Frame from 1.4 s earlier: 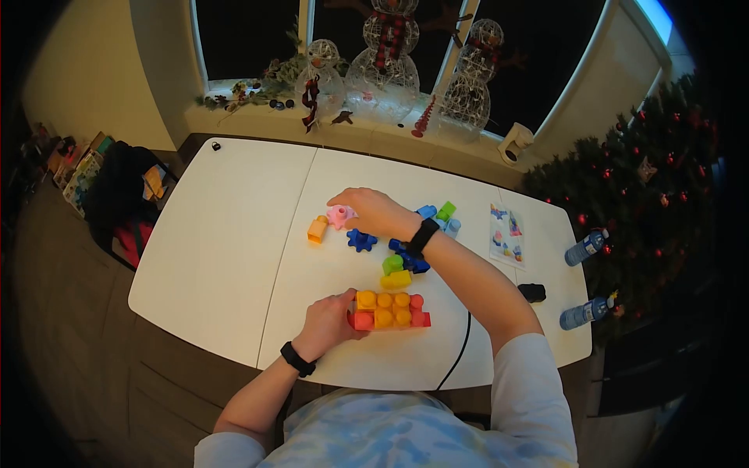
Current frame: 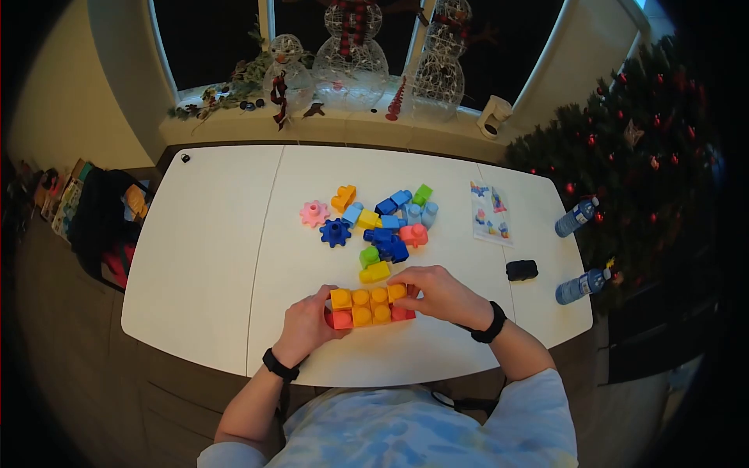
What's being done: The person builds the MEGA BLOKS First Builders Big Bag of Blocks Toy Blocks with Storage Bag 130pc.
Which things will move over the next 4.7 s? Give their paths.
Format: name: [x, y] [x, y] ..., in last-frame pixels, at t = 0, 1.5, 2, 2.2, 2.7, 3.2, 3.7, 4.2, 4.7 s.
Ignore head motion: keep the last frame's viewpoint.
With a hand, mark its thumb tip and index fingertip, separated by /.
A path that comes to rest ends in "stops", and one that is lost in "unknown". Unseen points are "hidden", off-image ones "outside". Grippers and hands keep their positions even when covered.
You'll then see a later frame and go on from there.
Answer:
red and orange block structure: [370, 308] [370, 309] [371, 308] [369, 309] [369, 311] [343, 313] [319, 314] [301, 302] [307, 286]
orange single-stud block: [397, 292] [401, 295] [401, 294] [401, 294] [382, 298] [363, 302] [346, 305] [325, 287] [327, 268]
orange two-stud block: [343, 198] [344, 201] [354, 206] [360, 200] [373, 290] [367, 295] [316, 301] [295, 287] [299, 272]
yellow block: [374, 273] [374, 273] [374, 273] [374, 273] [374, 273] [374, 273] [374, 273] [396, 283] [426, 297]
yellow block: [369, 220] [369, 220] [369, 220] [369, 220] [369, 220] [369, 220] [381, 227] [391, 232] [422, 234]
pink gear block: [314, 213] [314, 213] [314, 213] [314, 213] [314, 213] [314, 213] [309, 218] [344, 242] [378, 244]
dark blue gear block: [335, 232] [335, 232] [335, 232] [335, 232] [335, 232] [335, 232] [335, 232] [352, 271] [387, 269]
small pale blue block: [352, 213] [352, 213] [352, 213] [352, 213] [352, 213] [352, 213] [364, 223] [372, 230] [405, 235]
coral pink block: [413, 235] [413, 235] [413, 235] [413, 235] [413, 235] [413, 235] [413, 235] [413, 235] [444, 237]
right hand: [397, 301]/[389, 279] [351, 202]/[339, 190] [357, 212]/[355, 200] [365, 209]/[363, 195] [384, 296]/[379, 282] [378, 302]/[375, 289] [306, 245]/[294, 209] [383, 289]/[342, 253] [402, 292]/[367, 255]

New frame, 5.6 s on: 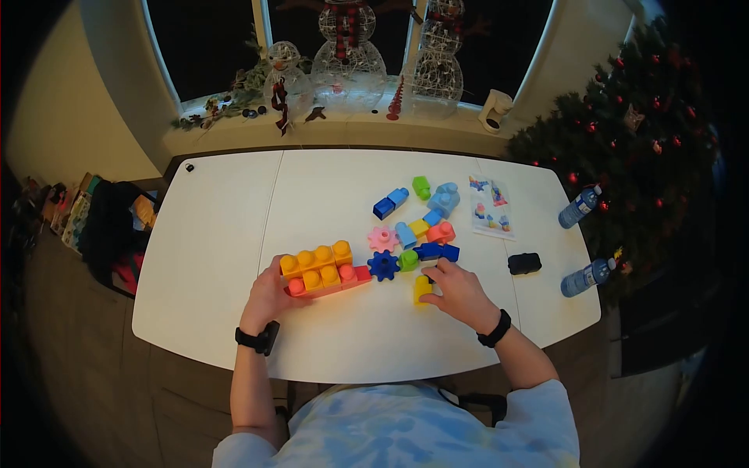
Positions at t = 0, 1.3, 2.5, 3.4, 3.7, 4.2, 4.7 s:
red and orange block structure: [322, 271] [310, 284] [322, 274] stops
yellow block: [423, 291] [288, 260] stops
dark blue block: [384, 208] [384, 208] [375, 205] [308, 251] stops
left hand: [313, 297]/[296, 261] [307, 291]/[293, 252] [298, 270]/[288, 249] [297, 269]/[287, 249] [297, 270]/[288, 250] [297, 271]/[288, 249] [301, 270]/[287, 239]
right hand: [424, 296]/[426, 273] [289, 263]/[280, 241] [382, 214]/[380, 196] [310, 260]/[307, 240] [309, 261]/[305, 243] [323, 239]/[315, 205] [434, 252]/[434, 240]

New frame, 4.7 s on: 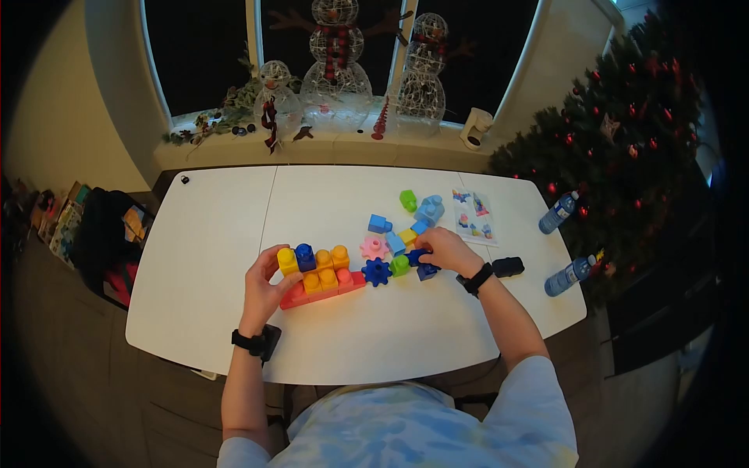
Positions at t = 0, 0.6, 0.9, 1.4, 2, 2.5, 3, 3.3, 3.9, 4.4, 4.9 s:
dark blue block: [418, 256] [395, 225] [322, 245] [322, 252] stops
yellow block: [408, 236] [408, 236] [408, 236] [408, 236] [408, 236] [404, 233] [358, 235] [341, 247] [340, 247] [342, 253] [342, 253]
green block: [408, 200] [408, 200] [408, 200] [408, 200] [408, 200] [408, 200] [408, 200] [408, 200] [408, 200] [407, 201] [353, 184]
right hand: [422, 257]/[422, 246] [402, 235]/[399, 215] [325, 253]/[319, 230] [327, 260]/[322, 239] [394, 224]/[383, 211] [414, 239]/[408, 229] [364, 244]/[351, 220] [344, 255]/[335, 238] [340, 257]/[333, 238] [400, 201]/[409, 187] [353, 188]/[348, 174]

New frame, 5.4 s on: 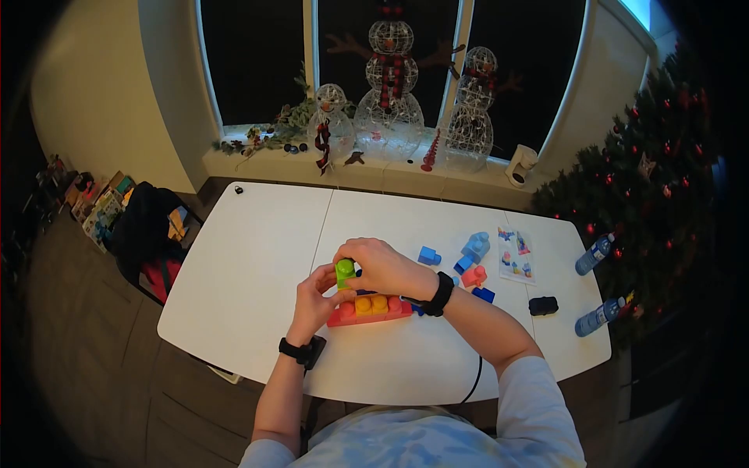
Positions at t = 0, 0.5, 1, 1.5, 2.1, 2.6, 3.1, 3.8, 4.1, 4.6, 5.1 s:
dark blue block: [473, 306] [473, 306] [473, 306] [471, 298] [368, 266] stops
dark blue block: [483, 295] [483, 295] [483, 295] [483, 295] [483, 295] [483, 295] [483, 295] [467, 292] [404, 262] [384, 268] [382, 269]
left hand: [354, 289]/[342, 263] [355, 290]/[344, 265] [350, 285]/[343, 264] [349, 285]/[343, 266] [352, 286]/[346, 266] [354, 285]/[349, 267] [361, 287]/[356, 269] stops
right hand: [344, 281]/[339, 257] [346, 286]/[338, 260] [466, 275]/[465, 259] [471, 304]/[470, 284] [368, 274]/[361, 251] [367, 279]/[362, 257] [384, 271]/[384, 241] [471, 301]/[471, 282] [402, 274]/[405, 248] [385, 278]/[387, 257] [409, 251]/[408, 230]

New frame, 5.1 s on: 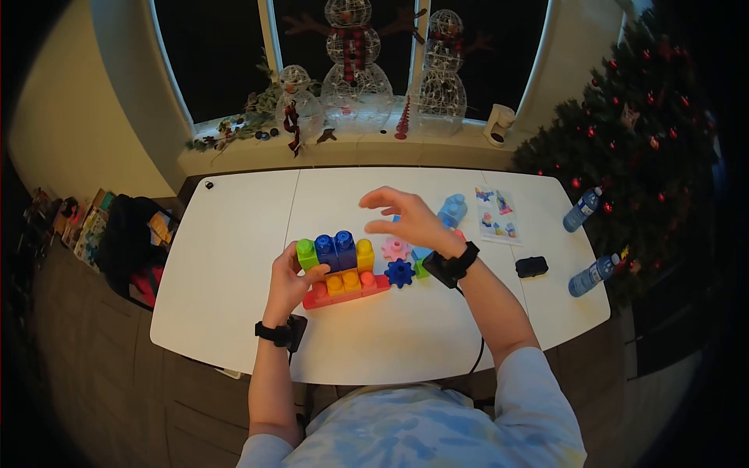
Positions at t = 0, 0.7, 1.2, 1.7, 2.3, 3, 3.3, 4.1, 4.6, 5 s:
green block: [421, 268] [422, 264] [362, 236] [362, 239] stops
sky blue block: [403, 225] [403, 225] [403, 225] [403, 225] [403, 225] [403, 225] [403, 225] [329, 232] [319, 243] [322, 238]
right hand: [369, 223]/[366, 200] [425, 271]/[424, 255] [364, 240]/[356, 220] [364, 244]/[361, 225] [393, 210]/[389, 189] [440, 218]/[430, 212] [427, 221]/[421, 212] [334, 222]/[320, 206] [321, 244]/[307, 229] [414, 208]/[401, 196]

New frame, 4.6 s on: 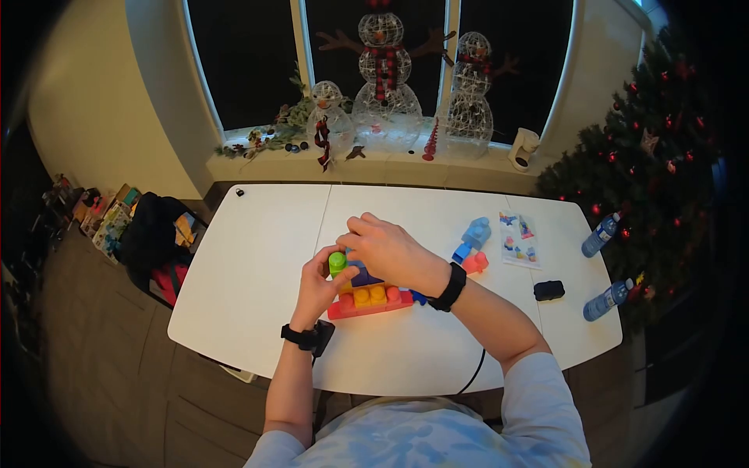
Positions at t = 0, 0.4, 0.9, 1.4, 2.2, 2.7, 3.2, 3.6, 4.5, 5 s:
sky blue block: [461, 253] [461, 253] [457, 252] [401, 225] [375, 248] stops
wide pale blue block: [476, 235] [476, 235] [476, 235] [476, 235] [476, 235] [476, 235] [455, 249] [424, 219] [365, 242] [364, 240]
right hand: [354, 257]/[342, 242] [441, 228]/[430, 216] [462, 246]/[455, 244] [400, 234]/[397, 208] [371, 260]/[364, 233] [469, 217]/[472, 198] [455, 256]/[454, 239] [428, 225]/[423, 204] [368, 248]/[350, 221] [422, 207]/[413, 177]

